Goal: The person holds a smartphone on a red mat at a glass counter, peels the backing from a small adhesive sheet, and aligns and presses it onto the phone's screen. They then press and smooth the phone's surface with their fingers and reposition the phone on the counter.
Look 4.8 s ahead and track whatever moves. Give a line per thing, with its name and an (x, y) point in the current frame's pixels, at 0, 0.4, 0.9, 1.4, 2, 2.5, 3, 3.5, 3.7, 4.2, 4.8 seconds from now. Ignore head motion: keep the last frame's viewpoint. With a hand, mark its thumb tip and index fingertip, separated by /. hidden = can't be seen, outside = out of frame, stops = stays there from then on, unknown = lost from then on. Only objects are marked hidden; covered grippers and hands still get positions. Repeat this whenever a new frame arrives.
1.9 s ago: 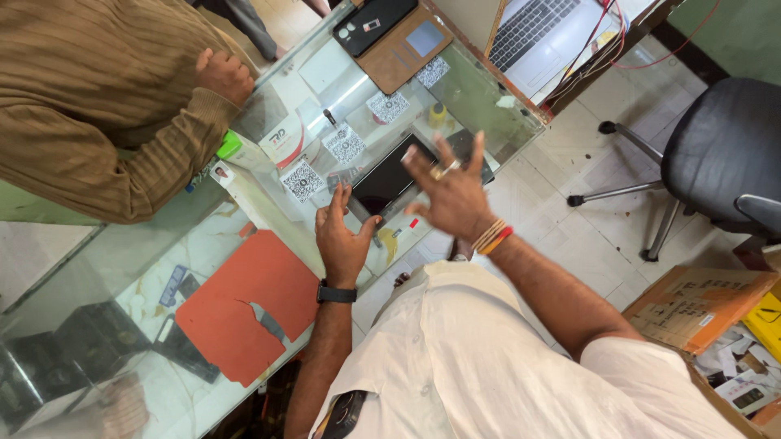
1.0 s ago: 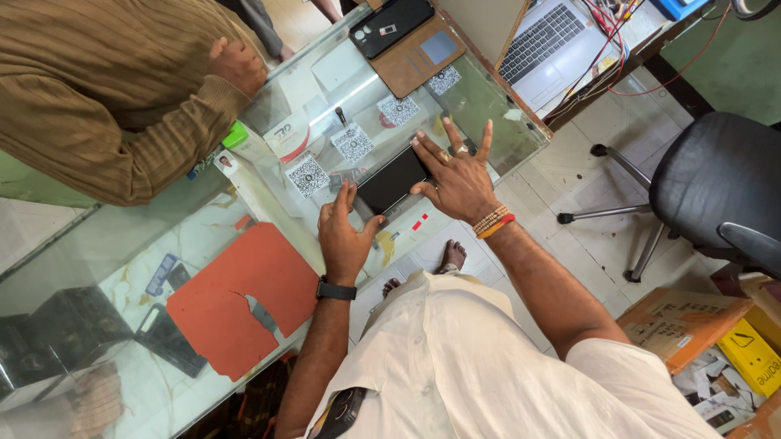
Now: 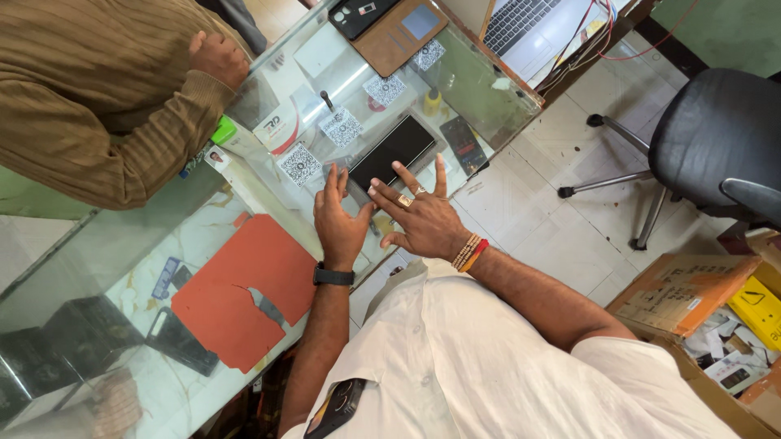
small white folded wipe: (372, 190) (418, 142) (407, 132) (426, 128) (418, 102) (404, 114) (358, 159) (367, 176) (375, 180) (398, 165) (440, 122)
left hand: (375, 204)/(333, 163) (376, 204)/(331, 164) (374, 202)/(329, 162) (385, 194)/(338, 154) (394, 184)/(349, 142) (391, 186)/(336, 141) (391, 190)/(332, 144) (395, 195)/(331, 143) (398, 191)/(332, 140) (399, 182)/(334, 139) (398, 184)/(337, 141)
right hand: (378, 244)/(374, 191) (412, 191)/(417, 144) (402, 180)/(405, 134) (429, 181)/(425, 131) (431, 146)/(419, 102) (417, 155)/(404, 112) (378, 204)/(363, 157) (397, 217)/(372, 174) (409, 221)/(377, 179) (436, 202)/(400, 164) (470, 163)/(442, 125)

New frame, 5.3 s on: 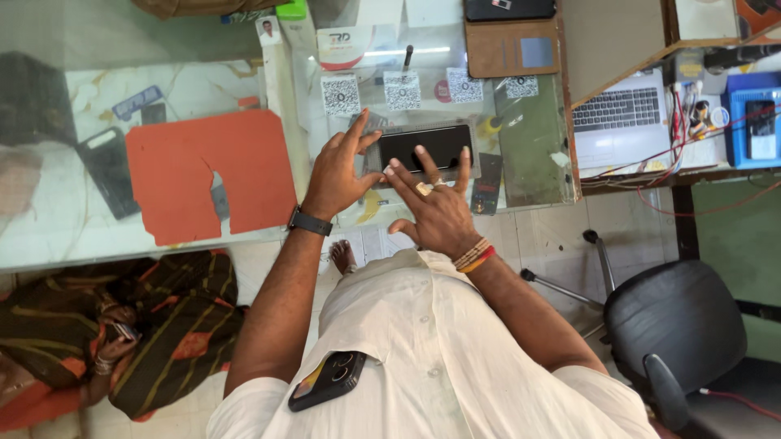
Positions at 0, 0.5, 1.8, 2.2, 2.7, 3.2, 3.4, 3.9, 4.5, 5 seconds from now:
small white folded wipe: (388, 171) (384, 163) (439, 135) (423, 135) (433, 134) (443, 131) (447, 130) (410, 135) (367, 141) (377, 172)
left hand: (387, 182)/(363, 105) (374, 182)/(354, 112) (372, 183)/(351, 113) (373, 183)/(352, 114) (375, 182)/(352, 112) (375, 182)/(353, 111) (376, 181)/(352, 109) (379, 182)/(350, 102) (380, 186)/(354, 103) (388, 198)/(366, 106)
right hand: (387, 227)/(394, 170) (364, 212)/(388, 166) (399, 176)/(434, 138) (392, 179)/(420, 136) (397, 175)/(433, 127) (379, 182)/(413, 126) (418, 169)/(458, 116) (384, 180)/(415, 121) (356, 201)/(370, 140) (380, 233)/(377, 171)

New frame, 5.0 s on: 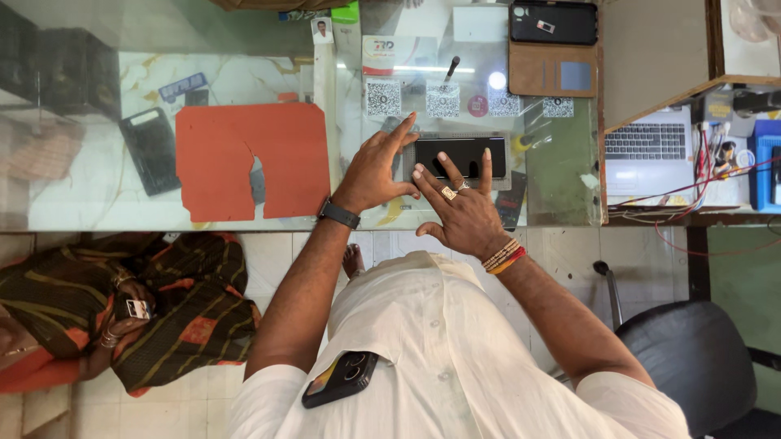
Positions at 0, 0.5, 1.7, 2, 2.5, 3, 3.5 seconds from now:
small white folded wipe: (416, 173) (433, 178) (430, 173) (445, 174) (504, 173) (489, 173) (448, 174)
left hand: (422, 201)/(414, 109) (432, 183)/(424, 106) (426, 183)/(424, 105) stops
right hand: (413, 233)/(416, 172) (450, 228)/(435, 177) (431, 180)/(432, 178) (446, 180)/(448, 181) (506, 178)/(505, 178) (490, 178)/(491, 177) (452, 180)/(453, 179)

